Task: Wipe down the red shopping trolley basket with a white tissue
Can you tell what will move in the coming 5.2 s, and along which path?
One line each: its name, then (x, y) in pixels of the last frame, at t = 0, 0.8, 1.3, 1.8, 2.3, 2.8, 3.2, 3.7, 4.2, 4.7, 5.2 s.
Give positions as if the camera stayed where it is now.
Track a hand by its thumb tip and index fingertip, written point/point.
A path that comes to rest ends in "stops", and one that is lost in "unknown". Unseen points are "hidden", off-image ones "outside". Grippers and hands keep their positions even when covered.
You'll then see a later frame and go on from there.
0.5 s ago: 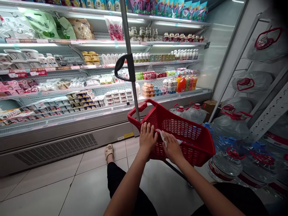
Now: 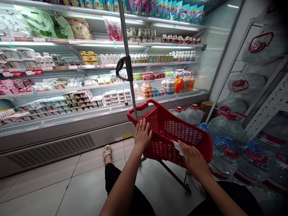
red shopping trolley: (171, 134) (173, 136) (171, 134) (170, 134) (159, 130) (156, 130) (155, 131) (154, 129) (159, 128) (159, 130) (150, 126)
white tissue: (179, 148) (163, 142) (184, 149) (174, 146) (174, 148) (174, 149) (166, 151) (168, 154) (174, 149) (171, 154) (159, 147)
left hand: (151, 131)/(149, 123) (161, 139)/(159, 129) (159, 136)/(158, 127) (176, 147)/(173, 134) (162, 139)/(158, 130) (166, 146)/(164, 134) (166, 148)/(165, 135) (163, 141)/(161, 130) (164, 138)/(164, 129) (164, 144)/(164, 133) (150, 137)/(148, 133)
right hand: (183, 155)/(180, 143) (160, 142)/(156, 131) (188, 155)/(185, 143) (172, 148)/(168, 138) (186, 164)/(176, 148) (178, 155)/(173, 143) (163, 151)/(162, 142) (166, 153)/(164, 142) (176, 153)/(174, 143) (173, 161)/(168, 149) (160, 149)/(156, 142)

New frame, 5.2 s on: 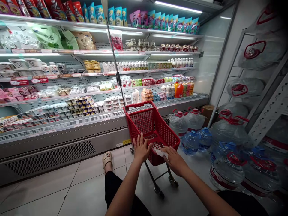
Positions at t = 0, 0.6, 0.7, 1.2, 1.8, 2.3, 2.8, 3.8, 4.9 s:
red shopping trolley: (152, 132) (155, 134) (155, 134) (160, 136) (166, 138) (168, 138) (169, 138) (165, 137) (164, 133)
white tissue: (161, 154) (164, 158) (164, 158) (164, 162) (184, 162) (177, 172) (184, 158) (174, 154) (169, 139)
left hand: (151, 144)/(149, 140) (153, 145)/(151, 137) (152, 145)/(151, 136) (154, 146)/(154, 135) (164, 149)/(162, 138) (162, 148)/(161, 138) (166, 154)/(165, 142) (160, 157)/(161, 146) (154, 146)/(150, 137)
right hand: (162, 156)/(158, 148) (167, 163)/(163, 154) (167, 163)/(163, 154) (166, 166)/(161, 156) (196, 167)/(184, 155) (184, 176)/(170, 162) (180, 173)/(168, 158) (188, 173)/(169, 159) (173, 146)/(164, 138)

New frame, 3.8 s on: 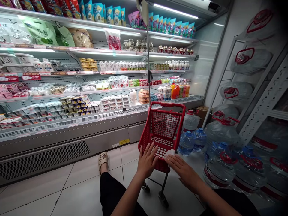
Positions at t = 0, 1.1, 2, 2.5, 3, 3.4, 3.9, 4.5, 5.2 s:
white tissue: (171, 154) (166, 139) (175, 137) (170, 142) (165, 146) (160, 152) (176, 131) (167, 143) (170, 142)
left hand: (157, 157)/(158, 146) (151, 146)/(147, 137) (145, 150)/(143, 139) (147, 149)/(144, 139) unknown
right hand: (183, 173)/(165, 159) (170, 146)/(161, 138) (185, 147)/(177, 136) unknown

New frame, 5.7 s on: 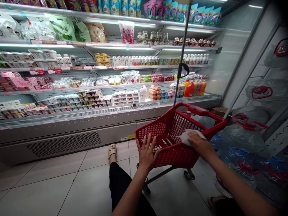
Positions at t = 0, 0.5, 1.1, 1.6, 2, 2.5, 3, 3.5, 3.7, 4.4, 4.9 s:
red shopping trolley: (176, 136) (182, 135) (181, 135) (177, 137) (174, 142) (175, 139) (173, 139) (174, 141) (175, 140) (176, 139) (177, 140)
white tissue: (190, 137) (175, 145) (202, 134) (166, 143) (174, 147) (208, 123) (175, 143) (179, 144) (202, 136) (171, 146) (208, 137)
left hand: (159, 149)/(156, 137) (169, 152)/(165, 138) (161, 147)/(158, 134) (150, 142)/(146, 132) (158, 149)/(155, 137) (157, 144)/(155, 136) (152, 141)/(149, 131) (152, 143)/(148, 131) (153, 143)/(149, 131) (156, 143)/(152, 131) (158, 143)/(154, 132)
right hand: (193, 141)/(185, 135) (171, 151)/(165, 143) (203, 139)/(198, 132) (163, 149)/(156, 141) (178, 149)/(170, 143) (217, 127)/(217, 114) (169, 148)/(163, 141) (177, 148)/(170, 142) (200, 143)/(193, 135) (168, 151)/(160, 143) (209, 141)/(204, 134)

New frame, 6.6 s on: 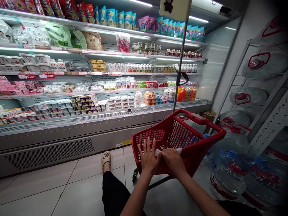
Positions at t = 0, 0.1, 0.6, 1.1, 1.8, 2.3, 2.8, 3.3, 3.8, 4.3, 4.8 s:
red shopping trolley: (174, 143) (174, 143) (172, 145) (172, 145) (171, 140) (170, 140) (169, 138) (174, 141) stops
white tissue: (168, 152) (166, 154) (202, 137) (180, 148) (198, 131) (166, 148) (178, 140) (164, 162) (175, 158) (187, 160) (192, 162)
left hand: (159, 152)/(155, 140) (159, 152)/(154, 140) (155, 148)/(152, 137) (172, 158)/(172, 145) (161, 156)/(160, 144) (155, 156)/(152, 143) (159, 162)/(156, 147) (160, 171)/(157, 145) (163, 163)/(162, 148) (173, 179)/(174, 159) (175, 168)/(172, 153)
right hand: (165, 154)/(162, 153) (158, 157)/(154, 156) (207, 143)/(203, 136) (189, 153)/(178, 145) (198, 136)/(195, 129) (172, 152)/(164, 146) (179, 142)/(175, 139) (162, 169)/(159, 168) (179, 159)/(173, 159) (192, 167)/(187, 157) (193, 170)/(190, 157)

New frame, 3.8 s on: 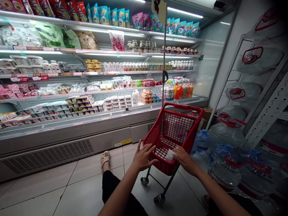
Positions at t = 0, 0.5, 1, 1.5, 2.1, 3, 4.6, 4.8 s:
red shopping trolley: (171, 137) (170, 140) (171, 139) (162, 136) (159, 137) (165, 140) (175, 141) (175, 142)
white tissue: (171, 155) (183, 156) (187, 158) (170, 156) (189, 148) (199, 155) (153, 137) (167, 145)
left hand: (159, 160)/(157, 145) (169, 174)/(169, 155) (170, 164)/(167, 150) (167, 165)/(164, 149) (162, 154)/(163, 141) (160, 147)/(161, 135) (173, 149)/(169, 131) (171, 150)/(168, 134)
right hand: (174, 155)/(169, 156) (187, 162)/(183, 153) (188, 165)/(185, 153) (167, 162)/(164, 156) (189, 156)/(188, 148) (199, 163)/(198, 153) (156, 147)/(151, 138) (171, 153)/(167, 142)

